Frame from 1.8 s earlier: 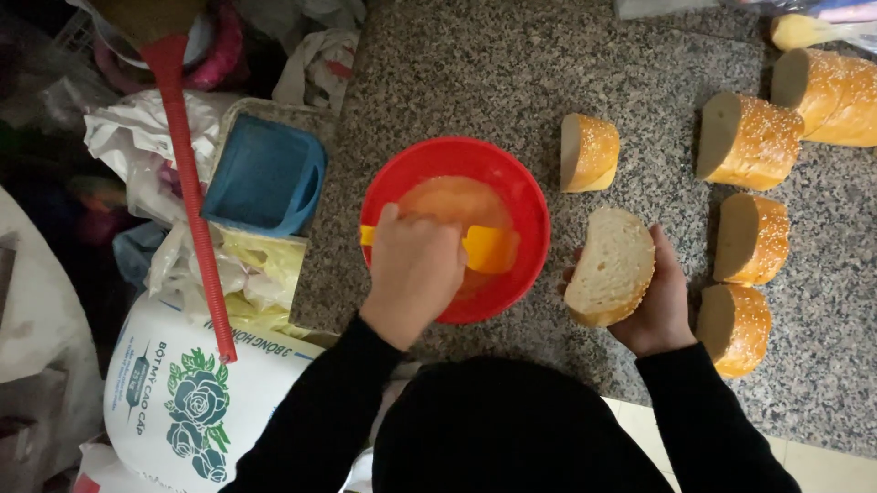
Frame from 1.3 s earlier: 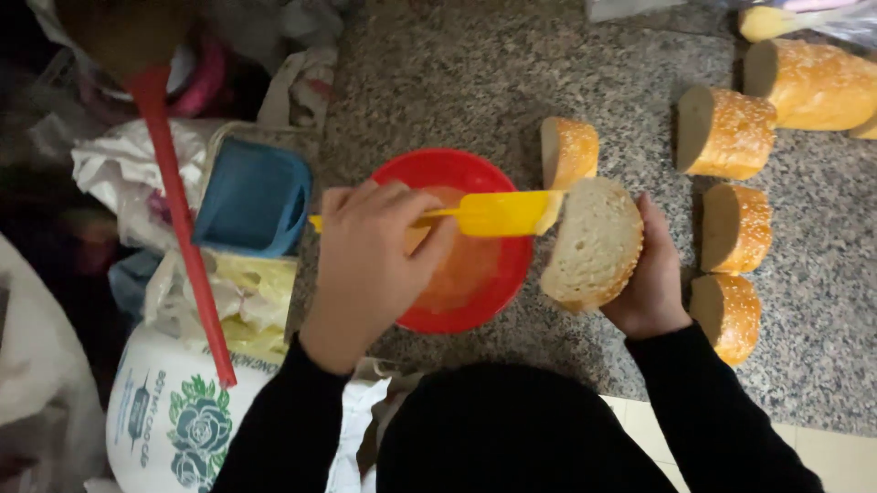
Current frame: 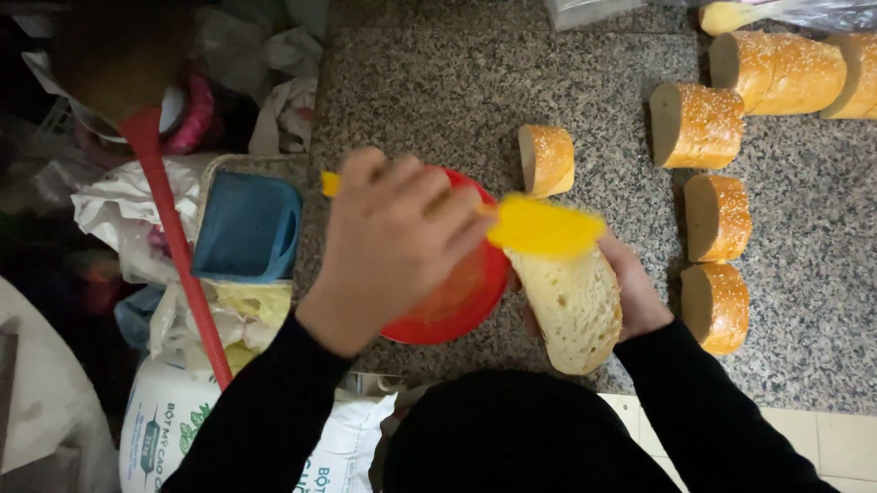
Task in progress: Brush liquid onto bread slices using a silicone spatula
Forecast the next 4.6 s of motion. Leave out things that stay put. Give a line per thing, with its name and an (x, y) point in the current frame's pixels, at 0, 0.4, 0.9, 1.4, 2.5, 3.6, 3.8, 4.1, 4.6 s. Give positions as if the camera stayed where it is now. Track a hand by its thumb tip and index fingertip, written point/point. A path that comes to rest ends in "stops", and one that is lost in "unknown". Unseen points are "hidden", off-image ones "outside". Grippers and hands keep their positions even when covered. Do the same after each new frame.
yellow silicone spatula: (480, 212) (425, 197) (452, 255) (409, 260) (416, 242) (549, 281) (513, 211) (515, 215) (468, 244)
sesame bread slice: (570, 301) (579, 290) (584, 289) (588, 260) (577, 237) (576, 284) (565, 296) (569, 296) (613, 233)
left hand: (497, 214)/(472, 199) (437, 193)/(415, 199) (456, 249)/(442, 259) (418, 251)/(418, 270) (432, 248)/(415, 234) (571, 288)/(529, 264) (550, 212)/(481, 221) (545, 215)/(501, 208) (475, 252)/(468, 236)
right hand: (589, 228)/(528, 239) (599, 214)/(535, 236) (602, 215)/(541, 233) (630, 216)/(569, 217) (634, 198)/(571, 190) (569, 249)/(553, 223) (568, 264)/(556, 226) (574, 260)/(554, 224) (657, 181)/(589, 180)

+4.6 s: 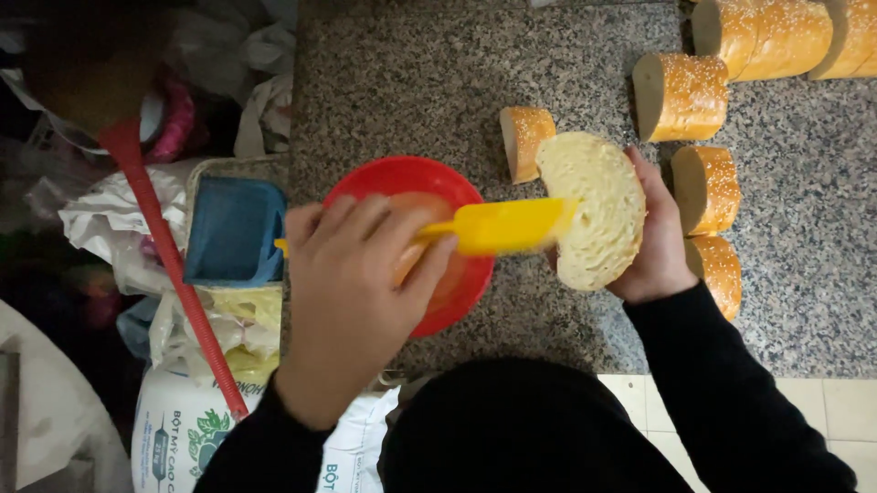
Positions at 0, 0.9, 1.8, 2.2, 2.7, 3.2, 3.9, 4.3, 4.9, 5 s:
yellow silicone spatula: (438, 230) (462, 243) (444, 272) (434, 282) (407, 274) (379, 265) (387, 252) (406, 259) (411, 213) (428, 208)
sesame bread slice: (595, 210) (545, 275) (588, 233) (602, 221) (578, 234) (559, 241) (568, 263) (560, 267) (544, 237) (539, 241)
left hand: (446, 237)/(438, 221) (487, 238)/(448, 235) (451, 266)/(433, 281) (443, 276)/(430, 281) (412, 272)/(402, 287) (391, 257)/(371, 267) (411, 255)/(416, 278) (418, 258)/(413, 271) (404, 207)/(396, 219) (416, 190)/(413, 201)
right hand: (635, 153)/(568, 158) (550, 200)/(517, 220) (617, 172)/(560, 183) (644, 171)/(586, 174) (574, 262)/(628, 208) (539, 272)/(574, 204) (607, 214)/(563, 209) (592, 221)/(543, 224) (577, 187)/(532, 190) (571, 186)/(520, 191)

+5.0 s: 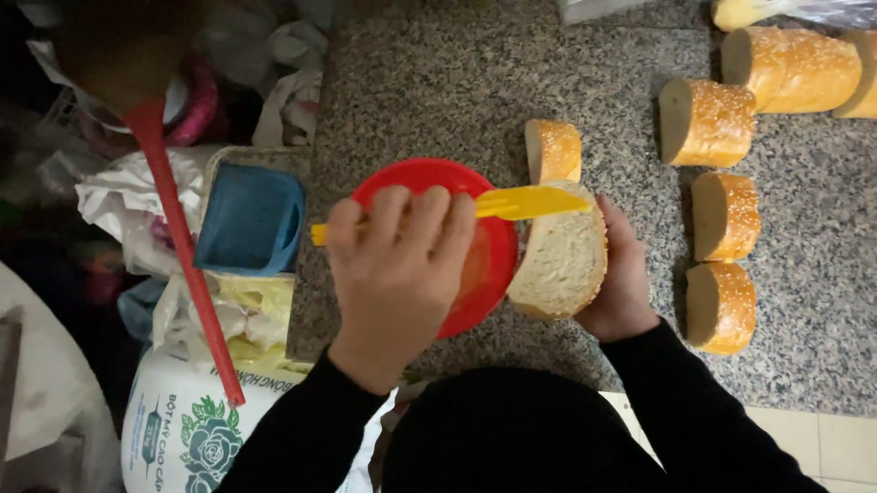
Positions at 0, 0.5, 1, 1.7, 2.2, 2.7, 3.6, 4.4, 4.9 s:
yellow silicone spatula: (469, 211) (475, 253) (486, 210) (415, 250) (421, 261) (425, 263) (489, 266) (539, 231) (393, 255)
sesame bread slice: (562, 253) (586, 261) (582, 298) (588, 274) (580, 271) (586, 265) (593, 221) (584, 299) (606, 259)
left hand: (458, 191)/(454, 202) (490, 255)/(456, 248) (498, 203)/(484, 193) (411, 252)/(408, 263) (429, 260)/(433, 284) (425, 261)/(419, 272) (493, 289)/(487, 264) (565, 231)/(522, 222) (405, 268)/(390, 257)
right hand: (599, 201)/(546, 202) (619, 203)/(561, 213) (597, 224)/(541, 233) (617, 224)/(561, 233) (612, 233)/(566, 229) (616, 230)/(559, 225) (634, 184)/(580, 181) (560, 242)/(534, 228) (639, 212)/(577, 215)

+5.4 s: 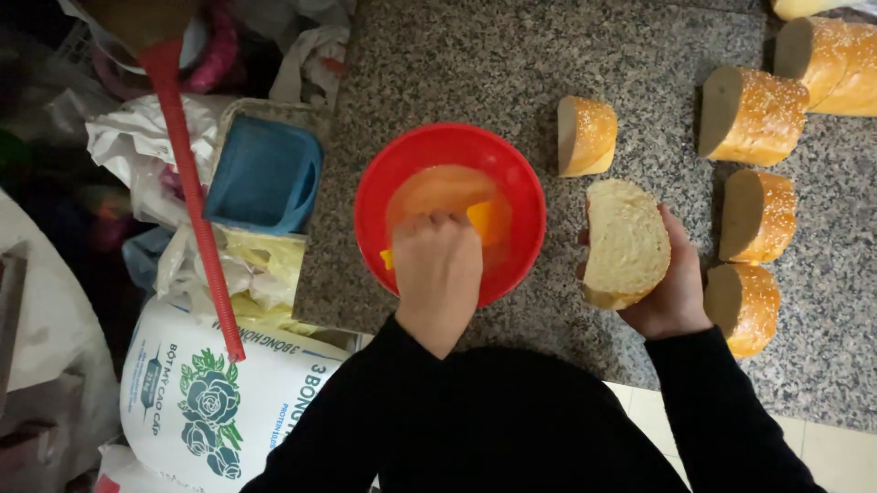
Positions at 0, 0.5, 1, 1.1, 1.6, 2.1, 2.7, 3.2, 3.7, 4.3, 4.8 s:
yellow silicone spatula: (444, 233) (453, 238) (518, 207) (537, 210) (513, 225) (571, 191) (552, 228) (524, 241) (606, 267) (629, 285) (629, 282)
sesame bread slice: (626, 244) (621, 243) (608, 239) (603, 246) (607, 266) (592, 293) (611, 302) (708, 317) (845, 240) (796, 230) (792, 229)
left hand: (452, 229)/(448, 254) (448, 243)/(447, 236) (521, 205)/(513, 199) (535, 213)/(533, 207) (533, 228)/(505, 218) (600, 192)/(560, 173) (564, 223)/(535, 212) (534, 241)/(510, 251) (622, 267)/(600, 275) (648, 290)/(619, 290) (642, 287)/(622, 290)
right hand: (661, 205)/(602, 194) (663, 203)/(595, 199) (648, 189)/(595, 191) (643, 190)/(584, 195) (631, 202)/(579, 222) (605, 237)/(574, 232) (618, 246)/(567, 223) (774, 263)/(691, 256) outside/(872, 201) (837, 194)/(805, 193) (855, 188)/(841, 175)

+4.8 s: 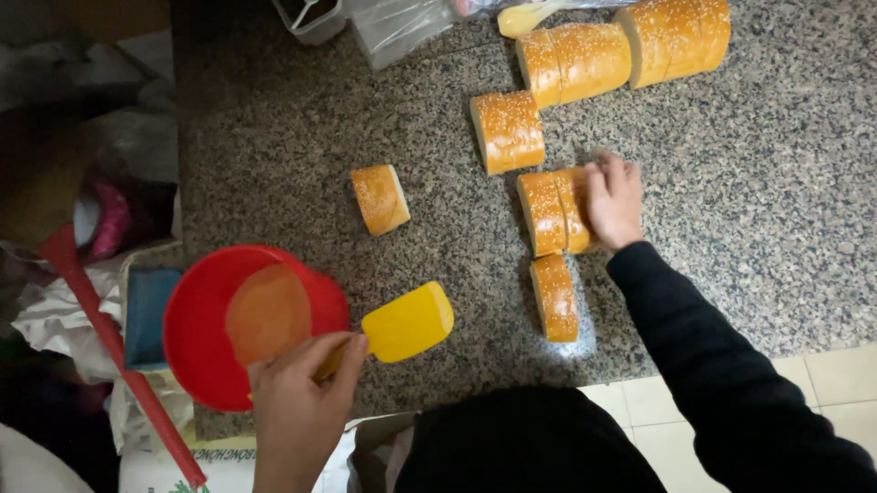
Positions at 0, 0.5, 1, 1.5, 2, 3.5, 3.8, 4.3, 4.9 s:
yellow silicone spatula: (358, 341) (303, 343) (230, 339) (196, 339) (240, 333) (207, 347) (193, 387) (188, 345) (227, 366)
sesame bread slice: (495, 133) (493, 131) (455, 128) (458, 126) (421, 245) (382, 307) (421, 287) (423, 305) (415, 322)
left hand: (361, 344)/(364, 347) (306, 353)/(302, 343) (231, 350)/(229, 343) (197, 346)/(197, 347) (243, 330)/(250, 332) (210, 360)/(207, 342) (213, 377)/(182, 380) (201, 343)/(182, 337) (228, 367)/(224, 363)
right hand: (590, 165)/(593, 151) (490, 152)/(514, 131) (430, 151)/(471, 109) (427, 143)/(474, 86) (414, 203)/(391, 207) (365, 258)/(334, 279) (412, 241)/(383, 251) (403, 249)/(364, 278) (385, 260)/(364, 284)

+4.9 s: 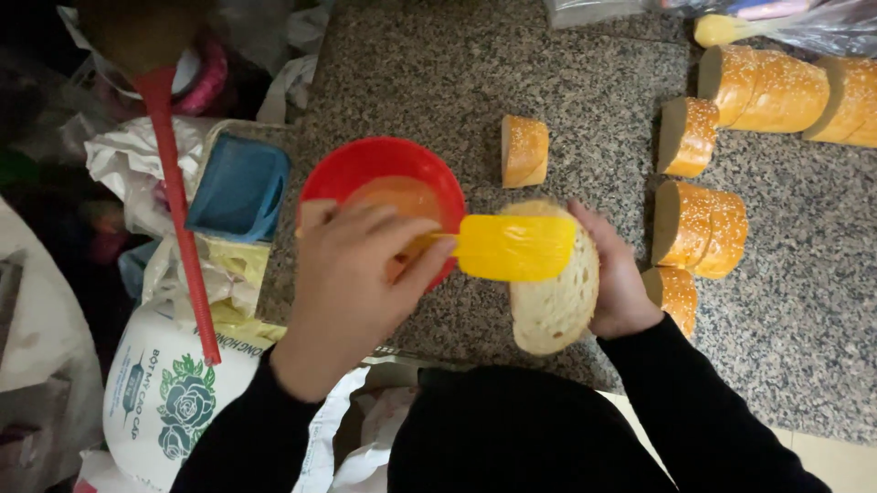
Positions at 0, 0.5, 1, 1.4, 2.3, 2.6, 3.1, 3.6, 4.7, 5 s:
yellow silicone spatula: (444, 242) (414, 196) (343, 225) (374, 228) (365, 211) (430, 237) (461, 220) (456, 194) (419, 232) (448, 262)
sesame bread slice: (552, 279) (546, 287) (539, 256) (538, 241) (525, 219) (529, 213) (531, 272) (540, 279) (556, 264) (576, 246)
left hand: (452, 243)/(435, 239) (423, 191)/(408, 195) (351, 221)/(335, 225) (379, 228)/(380, 247) (378, 213)/(361, 201) (428, 251)/(429, 235) (475, 227)/(445, 210) (478, 186)/(436, 197) (429, 227)/(413, 235) (460, 256)/(438, 275)
right hand: (574, 205)/(535, 222) (561, 215)/(510, 239) (566, 199)/(525, 215) (561, 205)/(517, 205) (567, 181)/(514, 180) (560, 173)/(513, 175) (535, 210)/(498, 227) (555, 218)/(509, 235) (582, 203)/(529, 210) (608, 189)/(563, 190)

